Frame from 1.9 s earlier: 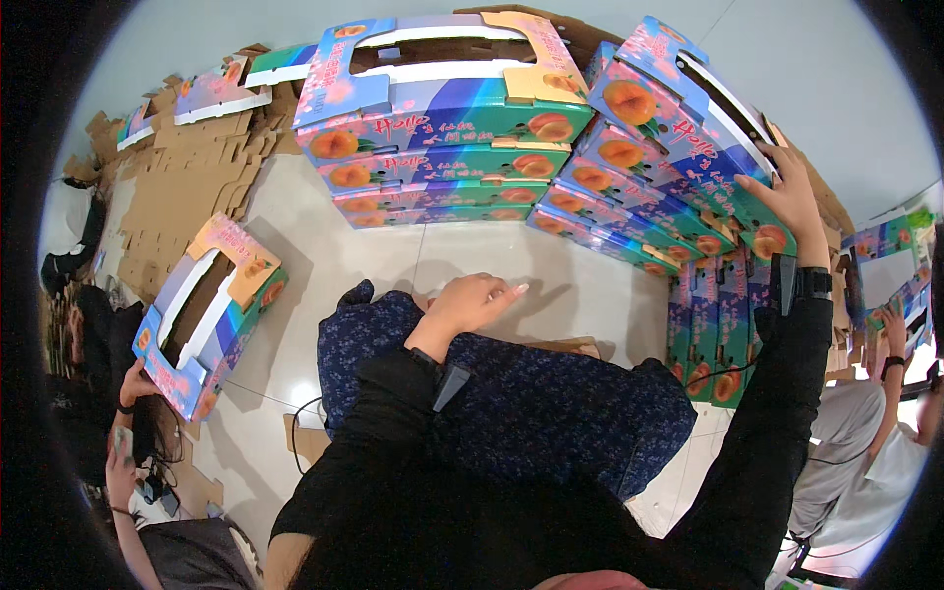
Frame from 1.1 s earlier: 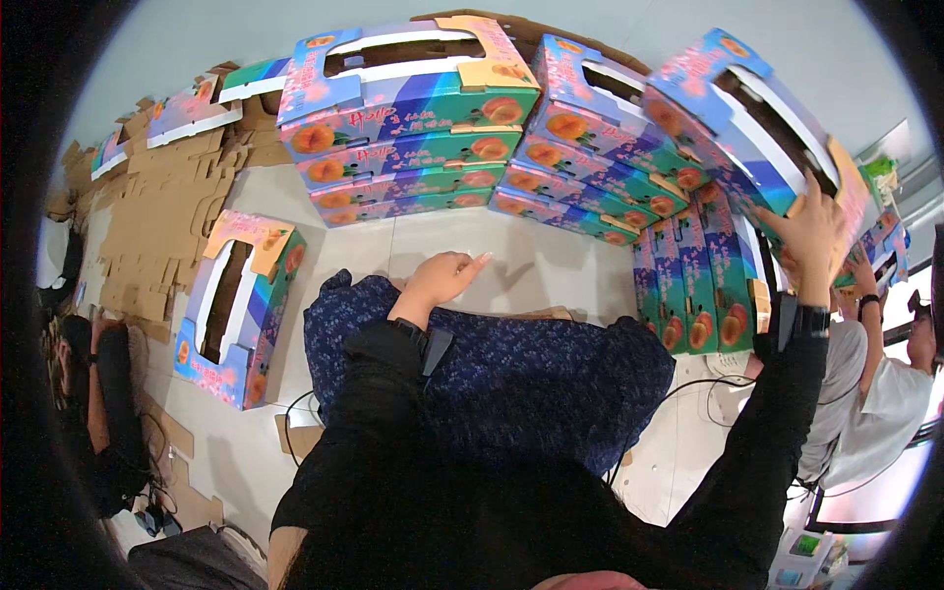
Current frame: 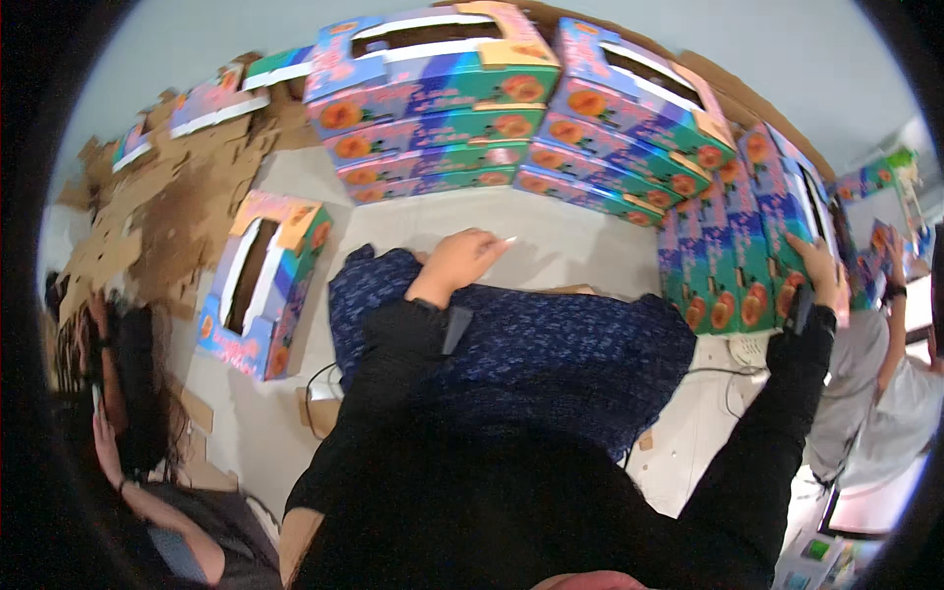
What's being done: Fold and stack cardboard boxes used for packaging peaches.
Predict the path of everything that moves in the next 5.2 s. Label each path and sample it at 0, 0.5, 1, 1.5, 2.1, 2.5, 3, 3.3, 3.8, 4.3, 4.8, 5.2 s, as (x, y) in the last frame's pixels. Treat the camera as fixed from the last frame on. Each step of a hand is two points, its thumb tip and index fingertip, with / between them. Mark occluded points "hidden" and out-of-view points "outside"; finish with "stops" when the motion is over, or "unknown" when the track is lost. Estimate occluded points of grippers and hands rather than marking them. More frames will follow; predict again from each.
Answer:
colorful peach carton: (792, 221) (802, 225) (807, 233) stops
colorful peach carton: (263, 283) (263, 283) (264, 272) (266, 288) (399, 152) (442, 233) (446, 245) (510, 205) (681, 29) (659, 76) stops
left hand: (506, 243)/(494, 248) (326, 237)/(296, 225) (297, 314)/(253, 288) (300, 328)/(255, 309) (334, 301)/(283, 238) (400, 338)/(393, 266) (406, 344)/(430, 282) (493, 363)/(493, 299) (406, 310)/(393, 286) (414, 304)/(415, 288) (417, 310)/(418, 284) (460, 309)/(466, 285)
right hand: (793, 238)/(812, 242) (818, 240)/(824, 219) (721, 257)/(734, 234) (624, 281)/(626, 255) (490, 290)/(481, 252) (546, 327)/(564, 256) (503, 344)/(472, 284) (554, 319)/(537, 260) (721, 122)/(730, 51) (677, 120)/(703, 79) (628, 164)/(646, 105) (535, 310)/(525, 286)

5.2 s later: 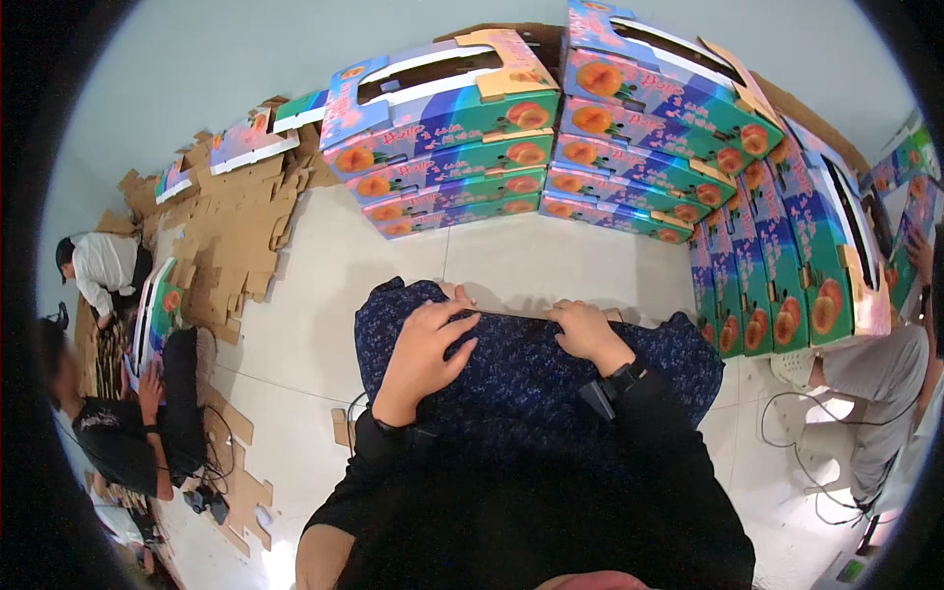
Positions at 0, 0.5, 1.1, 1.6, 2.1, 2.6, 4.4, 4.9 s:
left hand: (469, 342)/(473, 319) (492, 351)/(496, 339) (411, 312)/(410, 295) (406, 308)/(406, 305) (408, 307)/(407, 305) (410, 307)/(408, 305) (413, 309)/(411, 304) (419, 311)/(414, 307)
right hand: (554, 339)/(544, 315) (551, 370)/(547, 342) (646, 171)/(679, 153) (677, 170)/(713, 163) (677, 167)/(715, 162) (688, 169)/(726, 163) (667, 183)/(692, 147) (729, 339)/(748, 264)

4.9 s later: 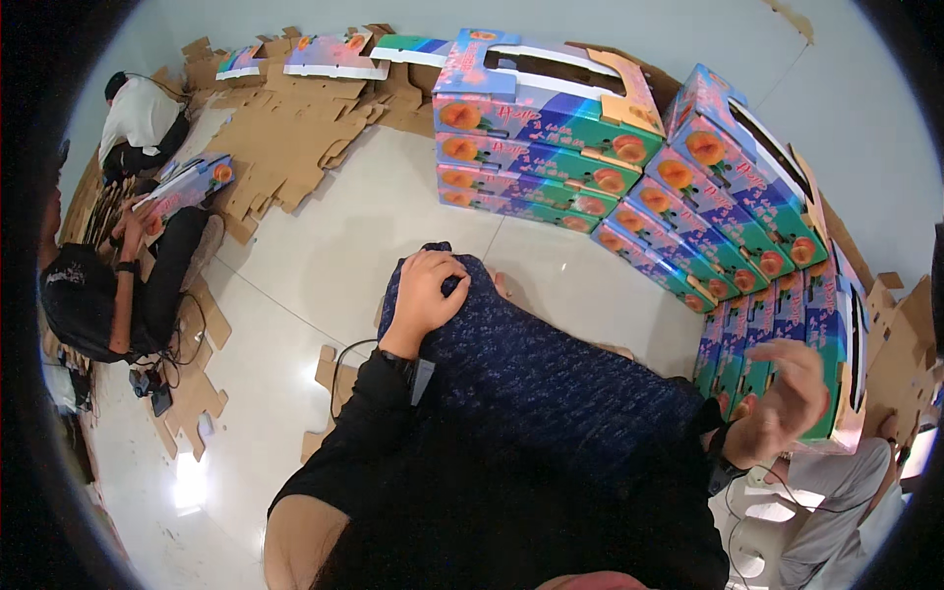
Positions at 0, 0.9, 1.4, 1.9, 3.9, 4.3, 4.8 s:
right hand: (759, 392)/(793, 337) (634, 363)/(646, 354) (595, 336)/(600, 312) (565, 189)/(563, 183) (610, 157)/(599, 156) (607, 162)/(598, 159) (605, 164)/(597, 161)

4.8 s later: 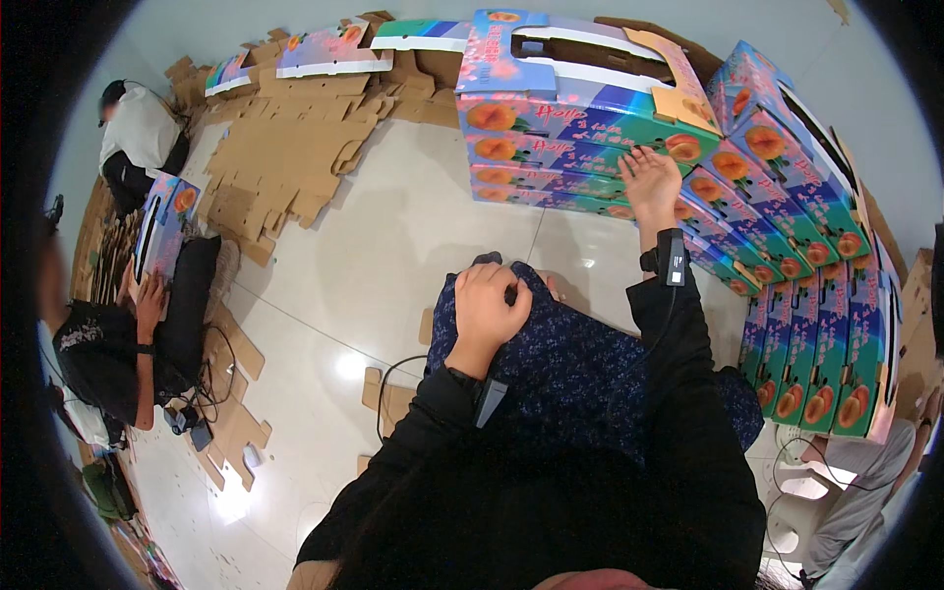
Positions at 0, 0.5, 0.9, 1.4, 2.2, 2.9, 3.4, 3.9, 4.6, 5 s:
colorful peach carton: (165, 232) (165, 232) (165, 232) (165, 232) (341, 283) (326, 326) (311, 335) (303, 243) (603, 142) (558, 109)
left hand: (521, 283)/(513, 287) (522, 283)/(514, 289) (519, 283)/(511, 288) (516, 284)/(507, 280) (394, 275)/(360, 264) (390, 300)/(385, 276) (370, 306)/(370, 266) (344, 324)/(353, 274) (414, 297)/(362, 238) (385, 188)/(391, 165)
right hand: (654, 152)/(644, 148) (656, 151)/(645, 149) (654, 153)/(640, 148) (650, 292)/(630, 290) (714, 351)/(696, 343) (598, 256)/(592, 249) (325, 377)/(251, 319) (447, 340)/(464, 228) (519, 212)/(579, 195) (484, 269)/(505, 207)

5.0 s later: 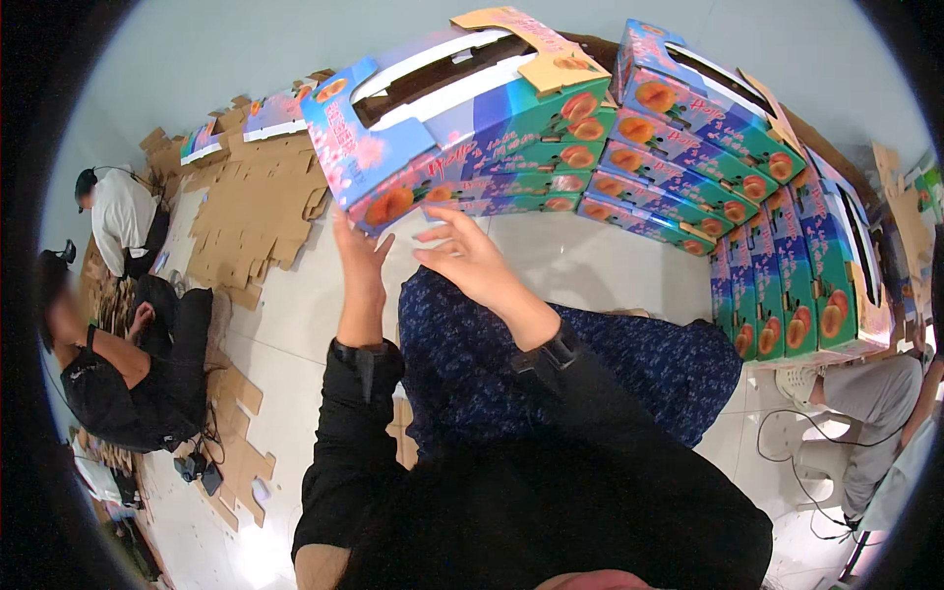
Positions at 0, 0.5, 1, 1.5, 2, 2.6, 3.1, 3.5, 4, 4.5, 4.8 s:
colorful peach carton: (450, 118) (457, 114) (479, 70) (482, 68) (476, 71) (488, 74) (496, 66) stops
left hand: (336, 203)/(344, 192) (342, 171)/(360, 165) (355, 73)/(371, 84) (358, 72)/(333, 72) (346, 70)/(347, 61) (354, 70)/(359, 58) (458, 126)/(419, 107) (590, 307)/(591, 298) (558, 340)/(561, 334) (558, 346)/(561, 340) (568, 347)/(566, 331)
right hand: (421, 255)/(433, 205) (571, 232)/(569, 225) (596, 317)/(593, 318) (578, 330)/(578, 329) (573, 334)/(574, 332) (566, 336)/(567, 336) (572, 338)/(573, 336) (577, 329)/(580, 320) (569, 335)/(572, 328) (567, 342)/(572, 333) (667, 268)/(676, 247)

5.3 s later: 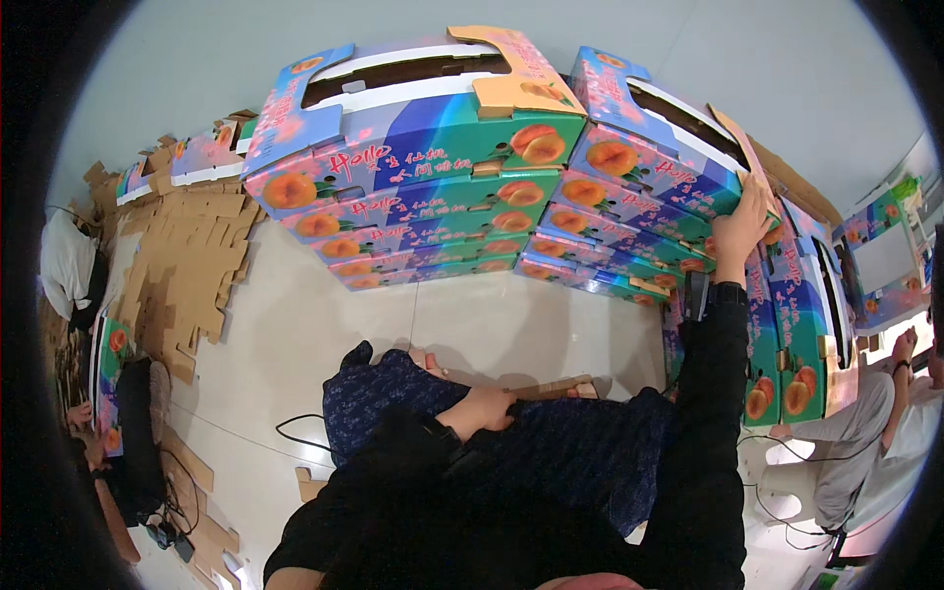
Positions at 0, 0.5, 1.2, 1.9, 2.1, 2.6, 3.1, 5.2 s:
left hand: (512, 419)/(513, 398) (514, 413)/(517, 394) (505, 372)/(508, 360) (491, 407)/(485, 398) (491, 407)/(488, 397) (495, 410)/(494, 393) (494, 410)/(490, 383) (520, 403)/(511, 388)
right hand: (734, 213)/(748, 175) (729, 210)/(747, 174) (578, 390)/(566, 358) (521, 409)/(532, 400) (526, 412)/(542, 404) (523, 415)/(542, 409) (524, 416)/(539, 408) (689, 186)/(712, 117)

